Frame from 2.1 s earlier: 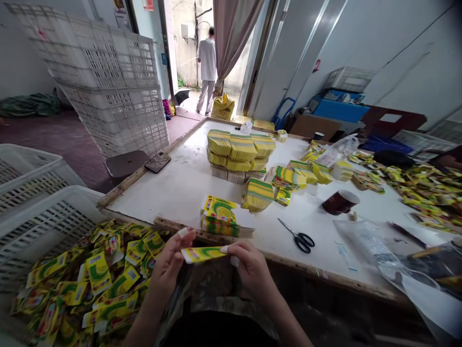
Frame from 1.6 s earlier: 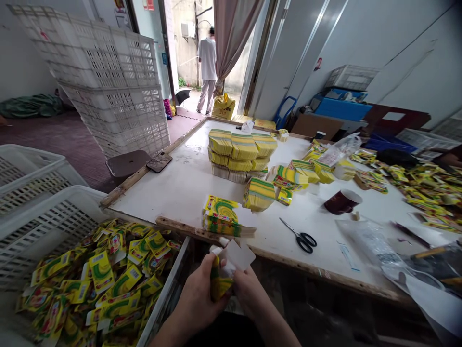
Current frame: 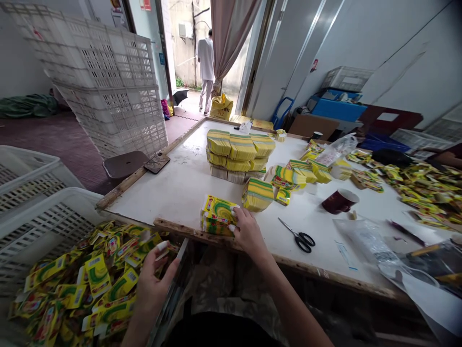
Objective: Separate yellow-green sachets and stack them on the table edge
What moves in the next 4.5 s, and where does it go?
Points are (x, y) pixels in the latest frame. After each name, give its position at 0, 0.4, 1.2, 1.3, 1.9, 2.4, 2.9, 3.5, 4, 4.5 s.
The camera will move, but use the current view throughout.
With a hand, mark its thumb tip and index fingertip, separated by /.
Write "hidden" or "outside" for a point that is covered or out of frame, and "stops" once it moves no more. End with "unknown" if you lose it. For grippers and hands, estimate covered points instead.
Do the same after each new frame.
yellow-green sachet box: (222, 209) (184, 259) (213, 267) (216, 268) (218, 270) (214, 272) (163, 243) hidden hidden hidden
yellow-green sachet box: hidden (220, 209) (220, 209) (220, 209) (220, 209) (220, 209) (221, 209) (192, 249) (205, 255) (221, 269)
left hand: (175, 257)/(165, 244) (164, 259)/(194, 244) (221, 302)/(213, 247) (223, 287)/(219, 255) (216, 290)/(216, 251) (218, 287)/(214, 258) (174, 255)/(156, 237) (187, 259)/(198, 234) (198, 256)/(200, 251) (221, 286)/(219, 251)
right hand: (237, 225)/(231, 208) (196, 302)/(199, 255) (224, 279)/(210, 274) (227, 270)/(232, 239) (218, 278)/(213, 246) (226, 285)/(217, 270) (228, 228)/(231, 207) (211, 262)/(214, 232) (219, 262)/(216, 255) (230, 261)/(239, 231)

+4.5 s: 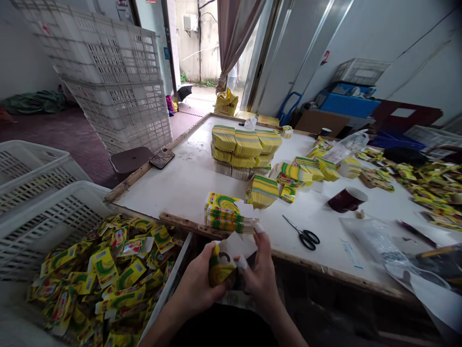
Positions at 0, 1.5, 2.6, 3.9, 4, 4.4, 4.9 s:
yellow-green sachet box: (226, 262) (181, 242) hidden hidden hidden hidden hidden
yellow-green sachet box: (226, 204) (228, 205) (202, 245) (228, 267) (223, 263) (215, 267) (211, 265)
left hand: (225, 279)/(224, 245) (186, 254)/(168, 233) unknown
right hand: (235, 255)/(244, 227) (231, 232)/(233, 213) (211, 264)/(212, 248) (228, 262)/(222, 238) (223, 271)/(220, 243) (221, 277)/(213, 253) (215, 282)/(209, 263)

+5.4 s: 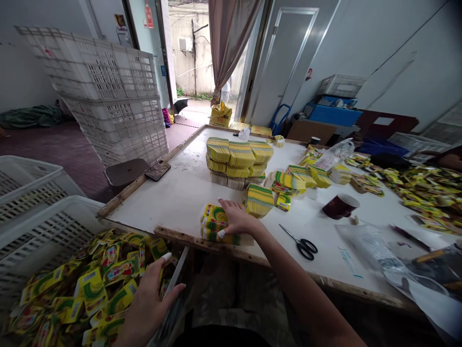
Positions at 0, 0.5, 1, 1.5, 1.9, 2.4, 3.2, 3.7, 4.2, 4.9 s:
yellow-green sachet box: (180, 288) (148, 295) stops
yellow-green sachet box: (217, 216) (218, 223) (221, 222) (183, 262) (208, 264) (220, 277) (219, 282) (212, 283) (167, 282) (113, 282)
yellow-green sachet box: hidden hidden hidden (222, 222) (222, 222) (222, 222) (222, 222) (222, 222) (222, 223) (184, 262)
left hand: (178, 279)/(168, 257) (196, 285)/(194, 264) (207, 287)/(206, 267) (160, 258)/(189, 249) (188, 266)/(194, 249) (222, 300)/(217, 259) (211, 295)/(213, 263) (217, 297)/(211, 269) unknown
right hand: (219, 237)/(218, 200) (230, 239)/(224, 207) (237, 235)/(234, 216) (193, 304)/(196, 263) (231, 269)/(220, 266) (229, 277)/(235, 245) (222, 287)/(213, 259) (225, 297)/(216, 286) (234, 244)/(233, 224) (210, 295)/(203, 256)

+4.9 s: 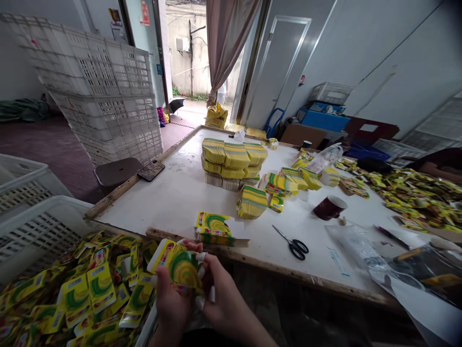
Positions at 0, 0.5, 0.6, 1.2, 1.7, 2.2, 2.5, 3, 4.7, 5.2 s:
yellow-green sachet box: (177, 264) (201, 264) (199, 262) (209, 276) (220, 293) (204, 286) (207, 288) (207, 285) hidden hidden
left hand: (160, 269)/(184, 248) (190, 270)/(191, 255) (194, 268)/(192, 259) (214, 299)/(211, 261) (213, 313)/(218, 275) (198, 298)/(202, 268) (203, 300)/(208, 271) (207, 303)/(208, 270) unknown
right hand: (203, 298)/(197, 258) (207, 282)/(205, 268) (212, 275)/(207, 269) (222, 281)/(222, 253) (214, 278)/(208, 256) (218, 290)/(203, 270) (223, 302)/(206, 289) (218, 304)/(206, 293) (241, 249)/(234, 244) (230, 236)/(223, 220)

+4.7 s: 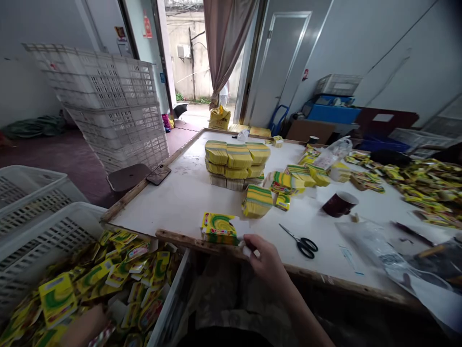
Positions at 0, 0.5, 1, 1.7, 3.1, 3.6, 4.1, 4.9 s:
yellow-green sachet box: (220, 225) (219, 223) (189, 255) (197, 263) (222, 295) (211, 289) (208, 286) (159, 280)
right hand: (245, 248)/(238, 243) (234, 236)/(227, 220) (205, 274)/(209, 242) (203, 280)/(203, 266) (216, 281)/(210, 262) (213, 294)/(204, 268) (221, 295)/(210, 283) (234, 234)/(227, 220)

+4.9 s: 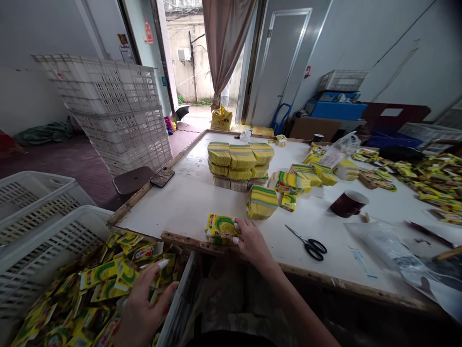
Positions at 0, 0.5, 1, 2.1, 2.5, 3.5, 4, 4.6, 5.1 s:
yellow-green sachet box: (166, 283) (129, 278) stops
yellow-green sachet box: (223, 227) (187, 266) (209, 267) (231, 294) (212, 287) (152, 278) hidden hidden hidden
yellow-green sachet box: hidden (225, 225) (225, 225) (225, 225) (225, 225) (222, 226) (191, 266) (212, 261) (212, 270)
left hand: (170, 281)/(163, 265) (180, 269)/(205, 252) (200, 277)/(209, 258) (231, 313)/(228, 274) (218, 300)/(217, 269) (162, 281)/(147, 265) (182, 272)/(206, 248) (201, 263)/(208, 257) (195, 271)/(198, 256)
right hand: (240, 236)/(232, 221) (202, 298)/(205, 257) (214, 291)/(215, 272) (225, 279)/(218, 258) (221, 295)/(207, 271) (240, 236)/(234, 220) (209, 290)/(212, 252) (216, 282)/(218, 268) (230, 282)/(221, 281)

